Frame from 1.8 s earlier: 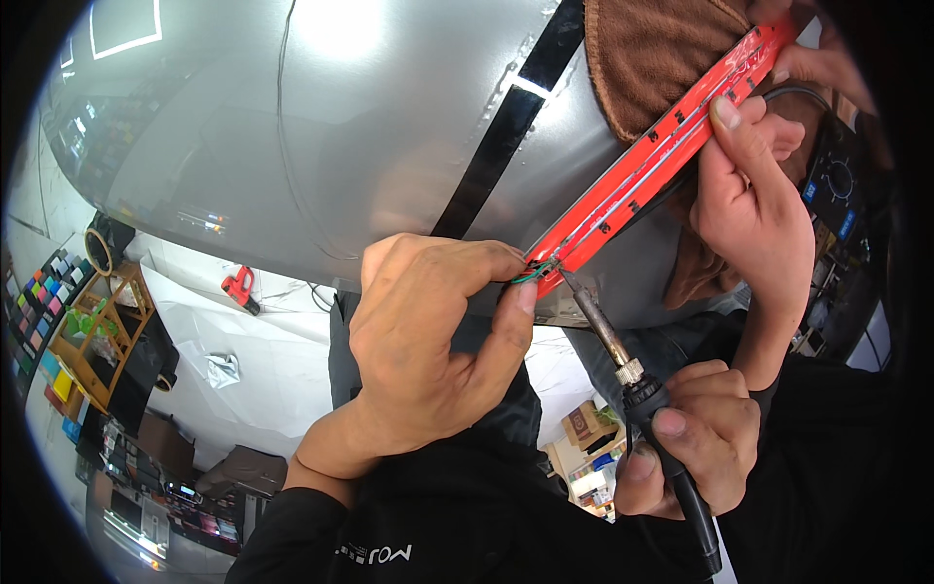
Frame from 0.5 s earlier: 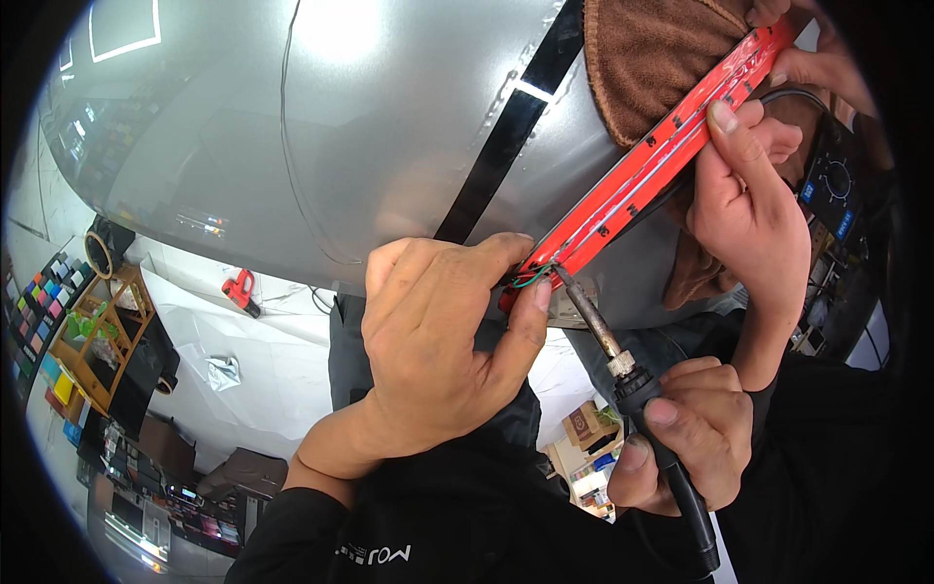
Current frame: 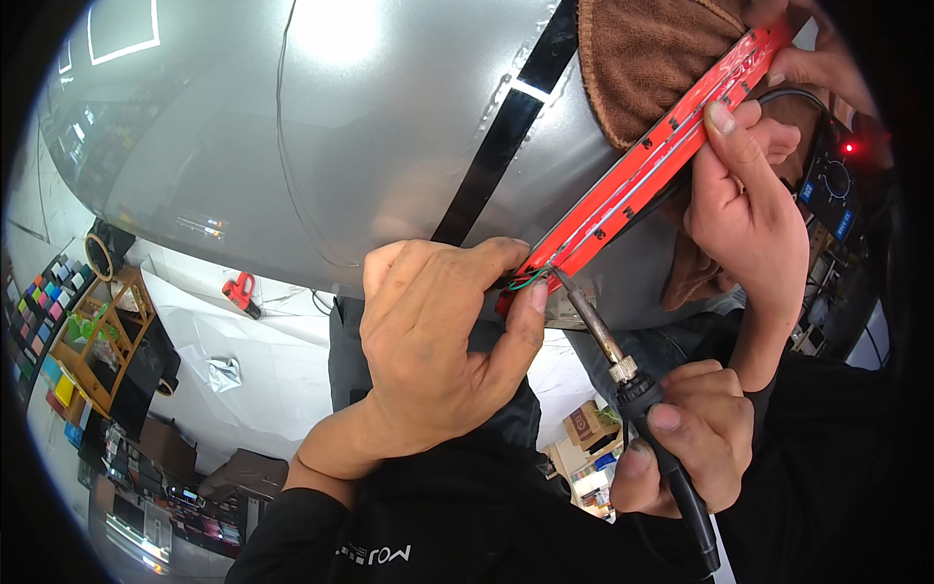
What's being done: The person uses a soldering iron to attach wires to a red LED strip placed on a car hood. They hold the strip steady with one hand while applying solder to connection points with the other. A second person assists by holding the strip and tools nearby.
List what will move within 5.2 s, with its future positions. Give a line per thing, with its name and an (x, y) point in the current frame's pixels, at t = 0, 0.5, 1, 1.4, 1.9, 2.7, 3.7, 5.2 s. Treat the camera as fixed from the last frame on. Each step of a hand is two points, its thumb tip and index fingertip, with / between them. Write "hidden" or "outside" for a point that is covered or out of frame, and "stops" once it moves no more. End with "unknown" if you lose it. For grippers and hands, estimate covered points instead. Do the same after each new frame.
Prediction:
black-handled soldering iron: (645, 407) (640, 402) (638, 401) (658, 423) (681, 479) (451, 543) (645, 480) (692, 444)
red LED strip: (652, 162) (650, 161) (648, 161) (648, 163) (786, 262) (876, 335) (835, 207) (842, 235)
left hand: (531, 284)/(519, 253) (529, 283)/(519, 254) (528, 284)/(518, 254) (526, 282)/(516, 256) (505, 298)/(493, 249) (483, 566)/(488, 538) (490, 227)/(483, 205) (485, 206)/(463, 192)
right hand: (631, 442)/(665, 407) (631, 444)/(660, 407) (634, 434)/(660, 403) (639, 465)/(680, 421) (624, 519)/(688, 501) (479, 573)/outside (580, 510)/(627, 481) (629, 483)/(678, 446)

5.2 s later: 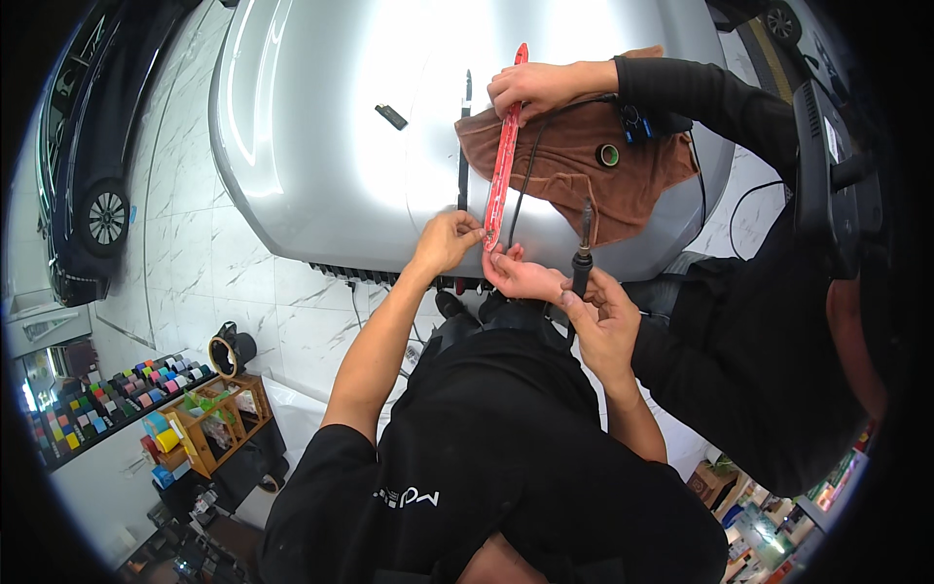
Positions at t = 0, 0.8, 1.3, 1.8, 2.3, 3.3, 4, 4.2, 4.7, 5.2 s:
black-handled soldering iron: (582, 260) (668, 184) (611, 206) (629, 224) (630, 217) (622, 211) (660, 145) (656, 118) (664, 77) (684, 96)
left hand: (482, 231)/(475, 231) (454, 241)/(448, 232) (461, 249)/(451, 233) (496, 254)/(475, 222) (498, 242)/(481, 229) stops
right hand: (566, 298)/(576, 265) (643, 220)/(657, 191) (602, 235)/(615, 205) (616, 252)/(628, 223) (618, 247)/(627, 219) (613, 243)/(626, 215) (653, 181)/(665, 157) (657, 152)/(669, 124) (650, 108)/(650, 87) (661, 124)/(665, 106)

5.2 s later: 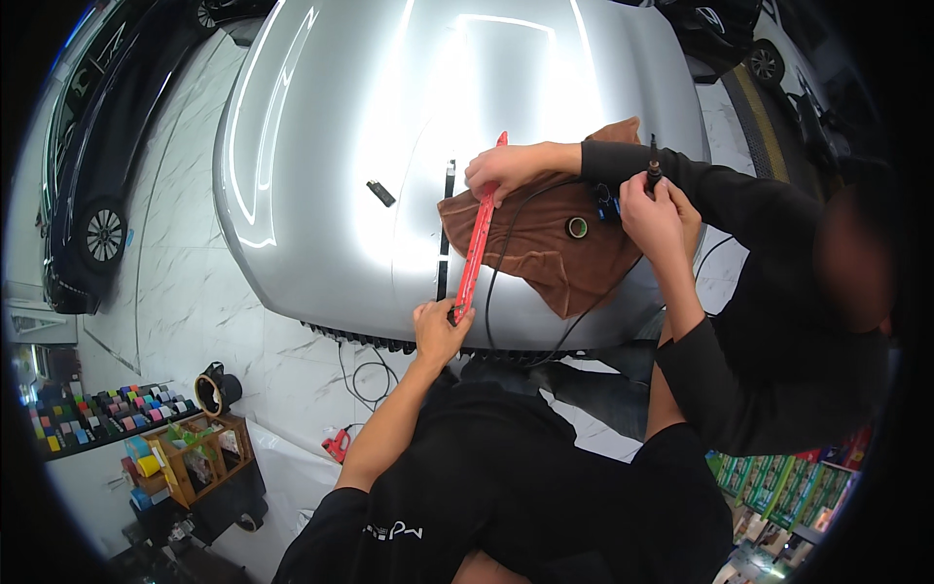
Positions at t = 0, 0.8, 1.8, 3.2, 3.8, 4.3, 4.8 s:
black-handled soldering iron: (654, 169) (703, 271) (703, 271) hidden hidden hidden hidden
red LED strip: (480, 231) (475, 244) (440, 243) (469, 295) stops
left hand: (472, 311)/(459, 304) (469, 307)/(456, 302) (473, 299)/(458, 298) (383, 308)/(401, 310) (386, 311)/(401, 311) (370, 325)/(385, 323) (346, 334)/(373, 338)
right hand: (631, 198)/(635, 181) (656, 316)/(669, 308) (468, 307)/(473, 294) (509, 329)/(503, 329) (513, 331)/(509, 332) (529, 345)/(522, 348) (540, 354)/(529, 351)

